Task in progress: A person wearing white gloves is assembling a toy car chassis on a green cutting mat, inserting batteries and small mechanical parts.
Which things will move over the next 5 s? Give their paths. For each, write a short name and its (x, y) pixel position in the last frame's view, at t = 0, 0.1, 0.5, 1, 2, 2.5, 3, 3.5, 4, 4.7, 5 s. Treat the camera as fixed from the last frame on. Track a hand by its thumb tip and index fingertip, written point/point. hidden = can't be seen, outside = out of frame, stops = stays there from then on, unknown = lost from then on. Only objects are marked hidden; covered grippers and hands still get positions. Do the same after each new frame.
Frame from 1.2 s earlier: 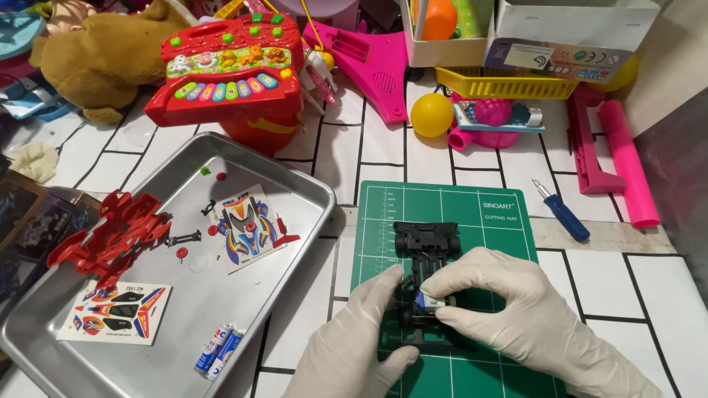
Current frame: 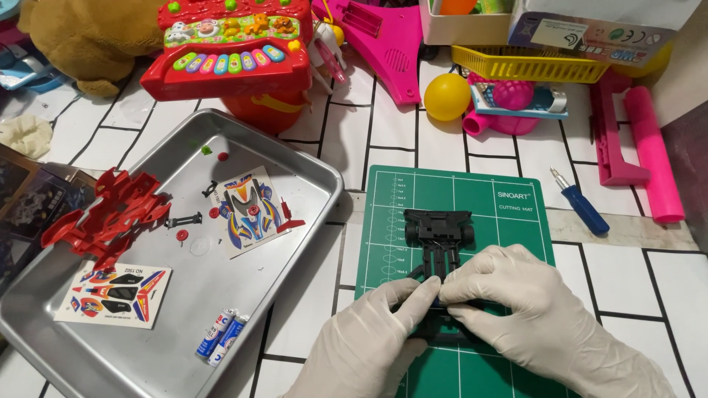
black toy car chassis: (440, 273) (440, 274) (443, 273) (444, 276) (443, 269) (448, 257) (446, 290) (453, 295) (449, 292) (432, 280) (445, 307)
small silver and blue motor: hidden hidden hidden hidden (446, 294) (448, 295) (435, 327) (439, 334) (439, 337) (433, 324) (443, 343)
left hand: (415, 348)/(435, 280) (416, 348)/(436, 281) (410, 339)/(441, 277) (405, 322)/(434, 282) (422, 346)/(420, 270) (451, 347)/(390, 243) (443, 345)/(423, 298) (443, 351)/(432, 305) (450, 352)/(434, 311) (428, 326)/(410, 278) (441, 341)/(422, 278)
right hand: (449, 307)/(442, 307) (451, 308)/(442, 308) (450, 307)/(442, 309) (451, 304)/(445, 310) (472, 278)/(464, 243) (481, 272)/(513, 251) (470, 303)/(489, 268) (436, 344)/(433, 301) (439, 352)/(425, 317) (448, 309)/(434, 289) (469, 274)/(480, 252)

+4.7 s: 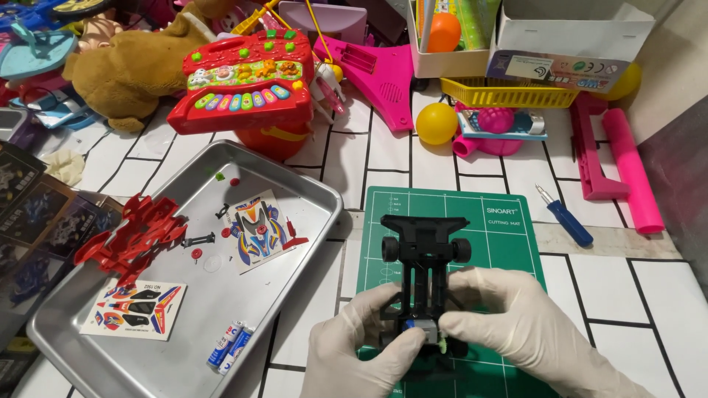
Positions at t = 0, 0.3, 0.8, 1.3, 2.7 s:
black toy car chassis: (424, 290) (436, 315) (434, 320) stops
small silver and blue motor: (425, 331) (436, 350) (437, 347) (438, 345) (433, 350)
left hand: (420, 332)/(403, 288) (434, 348)/(417, 290) (434, 347)/(419, 291) (436, 344)/(418, 291) (228, 355)/(232, 324)
right hand: (438, 316)/(427, 299) (455, 282)/(464, 261) (445, 303)/(439, 275) (444, 286)/(441, 269) (460, 274)/(449, 266)

